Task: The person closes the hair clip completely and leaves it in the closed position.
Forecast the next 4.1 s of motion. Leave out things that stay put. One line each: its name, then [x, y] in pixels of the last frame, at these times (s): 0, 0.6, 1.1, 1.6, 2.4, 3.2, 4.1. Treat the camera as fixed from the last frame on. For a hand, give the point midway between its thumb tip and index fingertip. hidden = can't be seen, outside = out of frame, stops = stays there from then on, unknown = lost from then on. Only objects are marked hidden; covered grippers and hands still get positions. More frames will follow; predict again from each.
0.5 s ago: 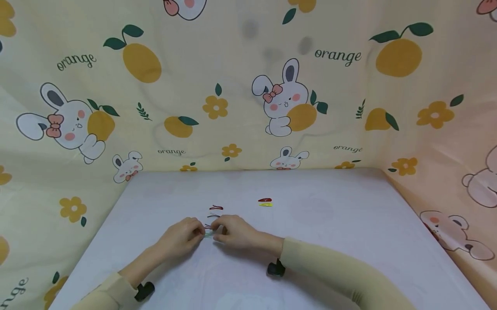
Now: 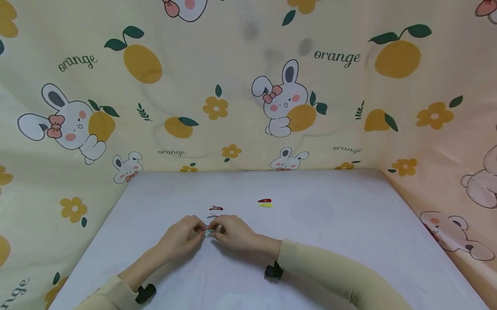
green snap hair clip: [208, 232] [213, 224] [226, 214] [246, 203] [261, 198] stops
left hand: [208, 232] [213, 226] [227, 215] [246, 204] [262, 199] stops
right hand: [215, 232] [221, 224] [235, 214] [255, 204] [270, 199] stops

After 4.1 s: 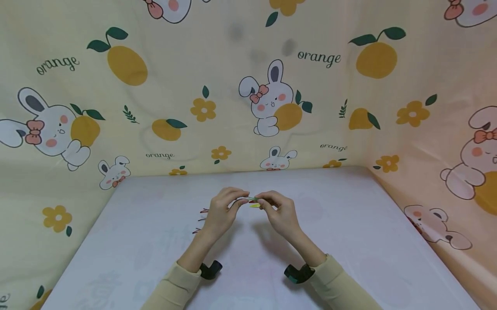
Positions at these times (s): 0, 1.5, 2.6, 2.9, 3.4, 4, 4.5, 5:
green snap hair clip: [252, 198] [252, 199] [253, 195] [254, 196] [256, 198] [258, 202] [257, 205] [258, 207]
left hand: [253, 198] [252, 199] [253, 197] [253, 197] [258, 198] [259, 202] [259, 205] [259, 208]

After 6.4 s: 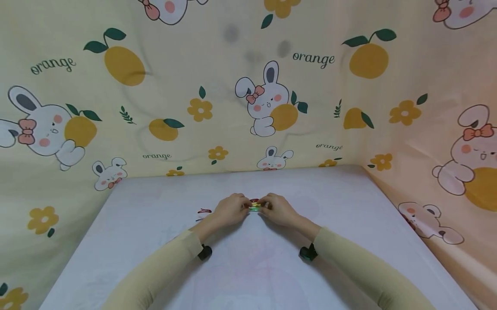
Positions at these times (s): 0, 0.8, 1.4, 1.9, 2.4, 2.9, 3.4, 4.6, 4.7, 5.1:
red snap hair clip: [197, 227] [197, 227] [197, 227] [197, 227] [197, 227] [197, 225] [198, 220] [224, 200] [227, 198] [240, 190]
left hand: [255, 209] [230, 203] [204, 213] [198, 226] [199, 229] [198, 228] [199, 224] [224, 205] [228, 203] [241, 194]
right hand: [263, 207] [256, 195] [239, 201] [223, 212] [213, 222] [206, 226] [207, 223] [234, 201] [238, 200] [250, 194]

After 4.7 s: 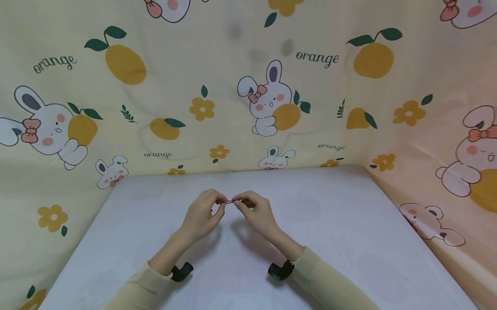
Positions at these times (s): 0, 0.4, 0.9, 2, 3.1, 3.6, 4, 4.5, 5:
red snap hair clip: [229, 201] [242, 195] [254, 188] [256, 190] stops
left hand: [229, 204] [243, 195] [255, 186] [255, 193] stops
right hand: [239, 201] [252, 195] [264, 189] [266, 192] [264, 195] [263, 196] [265, 195] stops

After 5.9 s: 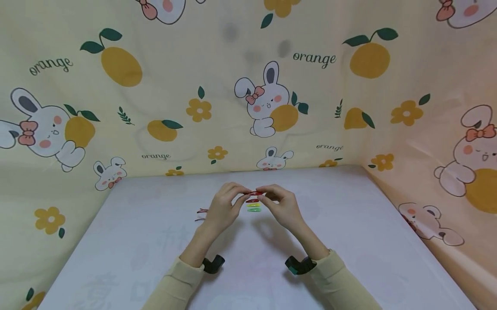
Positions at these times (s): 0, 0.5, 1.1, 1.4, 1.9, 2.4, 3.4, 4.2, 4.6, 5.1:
red snap hair clip: [255, 193] [258, 195] [259, 201] [259, 206] [257, 212] [255, 214] stops
left hand: [255, 194] [257, 196] [259, 202] [258, 206] [257, 213] [257, 215] [256, 216] [250, 206] [241, 197] [226, 194]
right hand: [262, 193] [264, 195] [266, 203] [266, 207] [264, 214] [262, 215] [262, 216] [264, 203] [262, 194] [252, 193]

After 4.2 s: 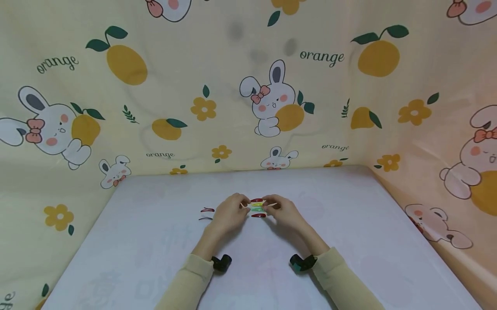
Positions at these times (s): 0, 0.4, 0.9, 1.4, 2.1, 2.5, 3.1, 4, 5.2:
gray-brown snap hair clip: [206, 218] [206, 218] [206, 218] [206, 218] [206, 218] [206, 218] [206, 218] [205, 216] [221, 202]
left hand: [254, 206] [245, 197] [230, 194] [215, 201] [203, 216] [205, 219] [204, 219] [204, 216] [220, 204]
right hand: [268, 203] [266, 194] [256, 193] [240, 202] [226, 213] [221, 217] [216, 217] [214, 215] [232, 202]

